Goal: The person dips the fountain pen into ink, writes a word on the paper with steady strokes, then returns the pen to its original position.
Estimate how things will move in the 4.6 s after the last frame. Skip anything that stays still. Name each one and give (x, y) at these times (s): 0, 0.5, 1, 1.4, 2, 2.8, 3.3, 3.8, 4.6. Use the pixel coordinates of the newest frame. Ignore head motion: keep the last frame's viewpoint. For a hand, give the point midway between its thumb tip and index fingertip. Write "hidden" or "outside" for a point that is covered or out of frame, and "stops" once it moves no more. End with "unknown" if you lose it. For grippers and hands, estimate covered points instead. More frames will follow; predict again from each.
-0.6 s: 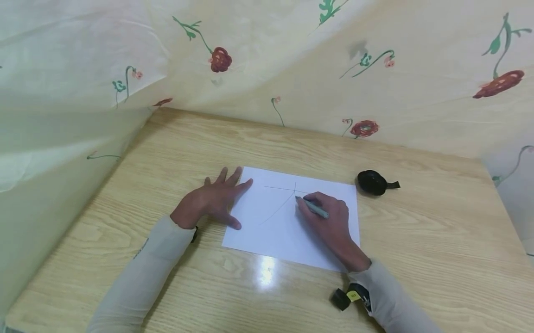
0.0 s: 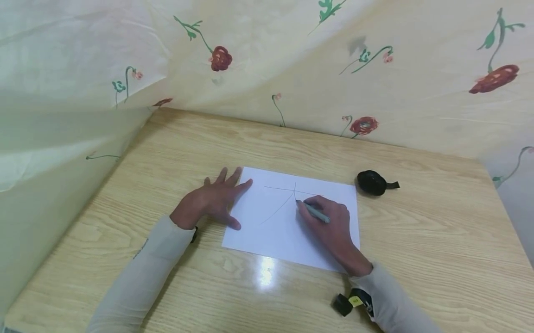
grey pen with black tip: (314, 211) (315, 215) (318, 216) (318, 216) (320, 221) (320, 228) (321, 232) (323, 235) (328, 239)
right hand: (310, 205) (311, 208) (313, 209) (314, 210) (315, 214) (314, 222) (315, 224) (318, 228) (321, 231)

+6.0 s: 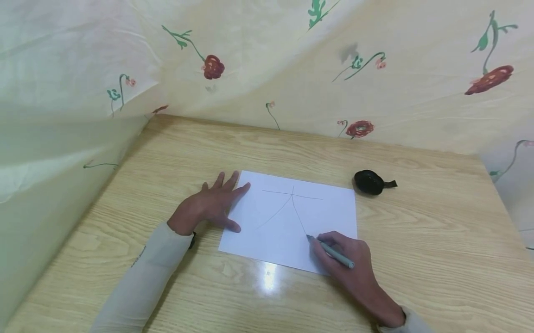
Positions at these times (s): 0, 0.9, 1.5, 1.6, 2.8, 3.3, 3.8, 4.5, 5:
grey pen with black tip: (331, 252) (344, 248) (366, 237) (368, 236) (398, 206) (403, 206) (400, 205) (395, 200) (393, 200)
right hand: (324, 243) (337, 238) (360, 224) (364, 223) (407, 200) (412, 205) (411, 205) (407, 209) (407, 209)

